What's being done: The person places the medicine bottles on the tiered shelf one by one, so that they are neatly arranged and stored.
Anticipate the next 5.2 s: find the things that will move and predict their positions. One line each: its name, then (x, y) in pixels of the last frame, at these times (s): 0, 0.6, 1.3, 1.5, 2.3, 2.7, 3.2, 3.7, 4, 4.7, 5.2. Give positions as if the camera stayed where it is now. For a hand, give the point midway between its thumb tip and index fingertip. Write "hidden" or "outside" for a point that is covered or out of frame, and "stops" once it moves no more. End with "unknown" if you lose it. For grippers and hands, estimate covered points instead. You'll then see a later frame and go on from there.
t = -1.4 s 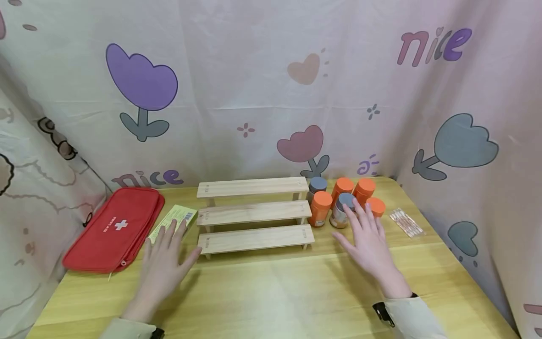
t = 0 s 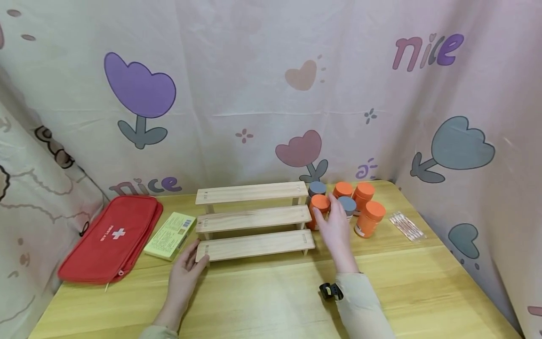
orange medicine bottle: (318, 209) (316, 209) (317, 192) (304, 187) (250, 181) (233, 180) (221, 179) stops
right hand: (318, 201) (311, 201) (312, 181) (298, 175) (240, 167) (221, 166) (207, 165) (204, 166) (210, 164) (247, 178) (286, 194)

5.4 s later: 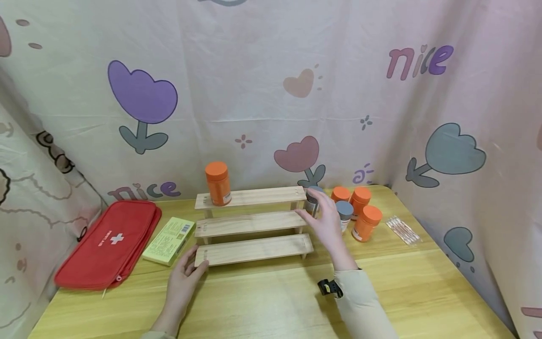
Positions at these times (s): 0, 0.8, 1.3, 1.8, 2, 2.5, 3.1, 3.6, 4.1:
gray-capped medicine bottle: (343, 215) (338, 216) (339, 217) (338, 216) (338, 216) (336, 217) (331, 218) (332, 205) (318, 189)
right hand: (297, 201) (329, 203) (337, 203) (337, 206) (335, 207) (332, 207) (328, 208) (327, 196) (312, 180)

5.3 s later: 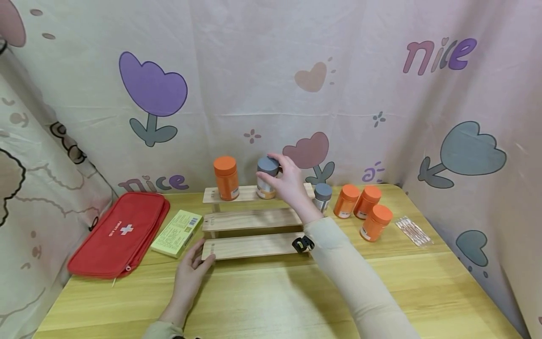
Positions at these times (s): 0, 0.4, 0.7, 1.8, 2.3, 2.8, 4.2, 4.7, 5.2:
gray-capped medicine bottle: (322, 198) (322, 198) (322, 198) (322, 198) (322, 197) (322, 196) (322, 197) (326, 186) (320, 173)
right hand: (257, 164) (251, 163) (251, 163) (280, 172) (305, 179) (316, 185) (316, 188) (320, 175) (313, 161)

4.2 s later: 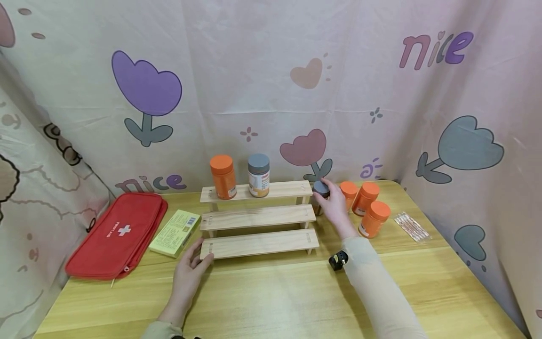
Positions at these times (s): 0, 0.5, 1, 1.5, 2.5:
gray-capped medicine bottle: (319, 195) (323, 183) (317, 171) (299, 173) (298, 174)
right hand: (314, 185) (317, 172) (309, 158) (293, 158) (303, 170)

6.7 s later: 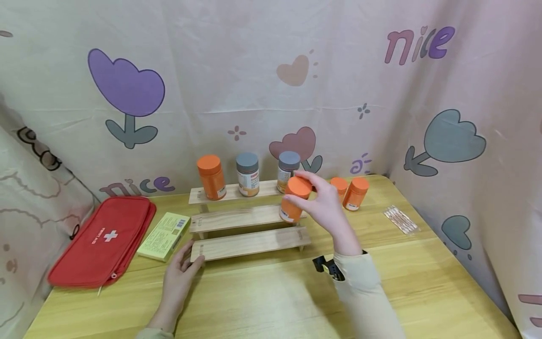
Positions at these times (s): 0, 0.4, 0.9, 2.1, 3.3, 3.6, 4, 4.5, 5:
orange medicine bottle: (294, 200) (258, 202) (229, 204) (213, 208) stops
right hand: (285, 185) (243, 191) (211, 194) (192, 201) (289, 183) (313, 180) (328, 182) (332, 183) (327, 186)

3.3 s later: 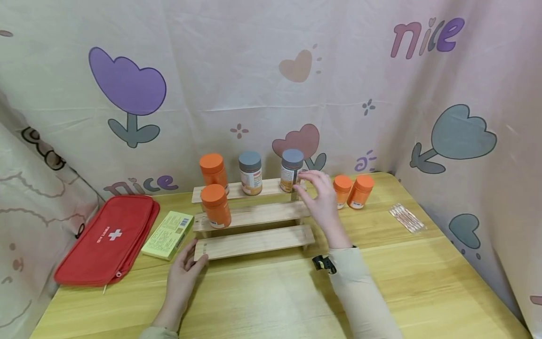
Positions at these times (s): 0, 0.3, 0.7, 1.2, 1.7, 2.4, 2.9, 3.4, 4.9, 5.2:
orange medicine bottle: (341, 190) (341, 190) (337, 191) (337, 191) (335, 194) (325, 198) (327, 192) (328, 185) (251, 202) (250, 202)
right hand: (292, 182) (317, 179) (332, 180) (336, 181) (331, 184) (318, 189) (322, 183) (325, 176) (244, 197) (244, 198)

